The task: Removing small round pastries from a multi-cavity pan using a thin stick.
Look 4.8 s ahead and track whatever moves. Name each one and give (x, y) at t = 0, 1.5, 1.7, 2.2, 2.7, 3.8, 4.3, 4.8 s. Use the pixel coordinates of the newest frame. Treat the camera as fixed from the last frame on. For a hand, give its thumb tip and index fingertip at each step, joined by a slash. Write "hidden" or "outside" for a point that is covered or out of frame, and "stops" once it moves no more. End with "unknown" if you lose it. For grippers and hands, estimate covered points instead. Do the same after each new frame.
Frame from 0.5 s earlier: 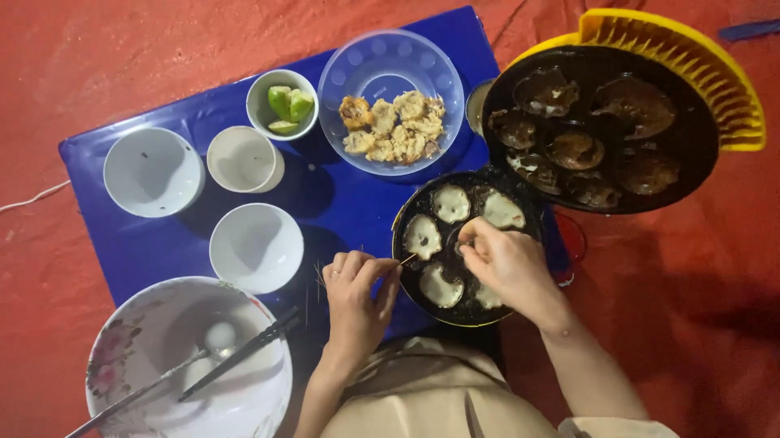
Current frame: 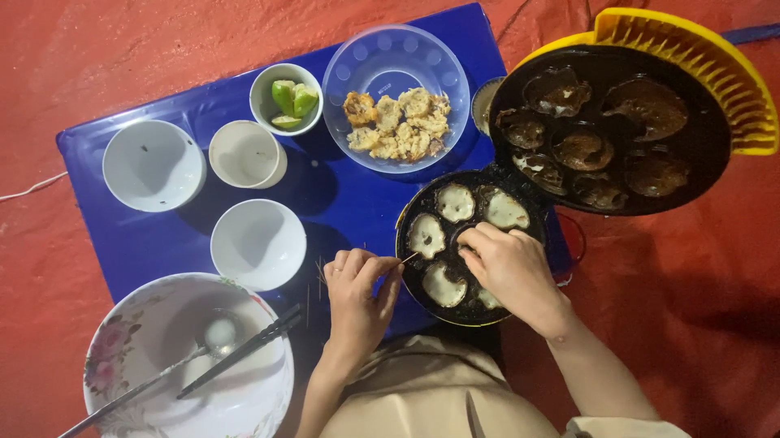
right hand: (462, 254)/(462, 247) (466, 249)/(459, 249) (464, 247)/(461, 243) (463, 251)/(459, 237) (465, 249)/(463, 250) (478, 247)/(490, 247) (489, 239)/(478, 237) (494, 245)/(488, 241)

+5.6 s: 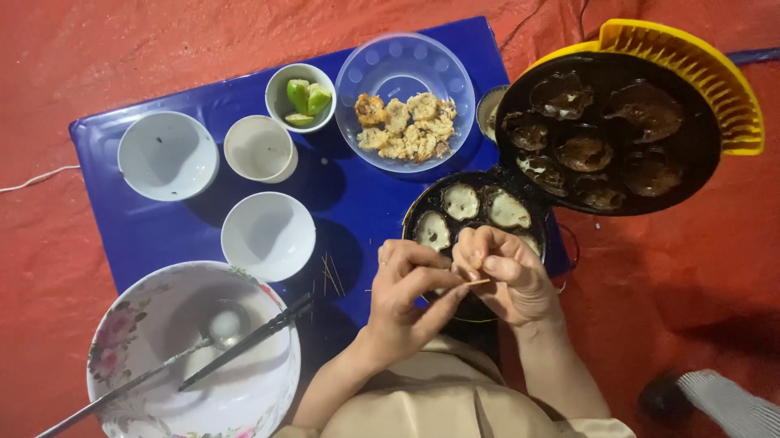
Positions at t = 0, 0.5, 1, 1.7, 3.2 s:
thin wooden toothpick: (475, 282) hidden hidden (414, 215) (416, 253)
left hand: (465, 285)/(459, 283) (433, 250)/(426, 262) (388, 136)/(388, 145) (405, 220)/(408, 223) (406, 259)/(406, 259)
right hand: (482, 266)/(485, 265) (475, 271)/(468, 265) (494, 236)/(495, 238) (479, 232)/(484, 241) (464, 235)/(475, 250)

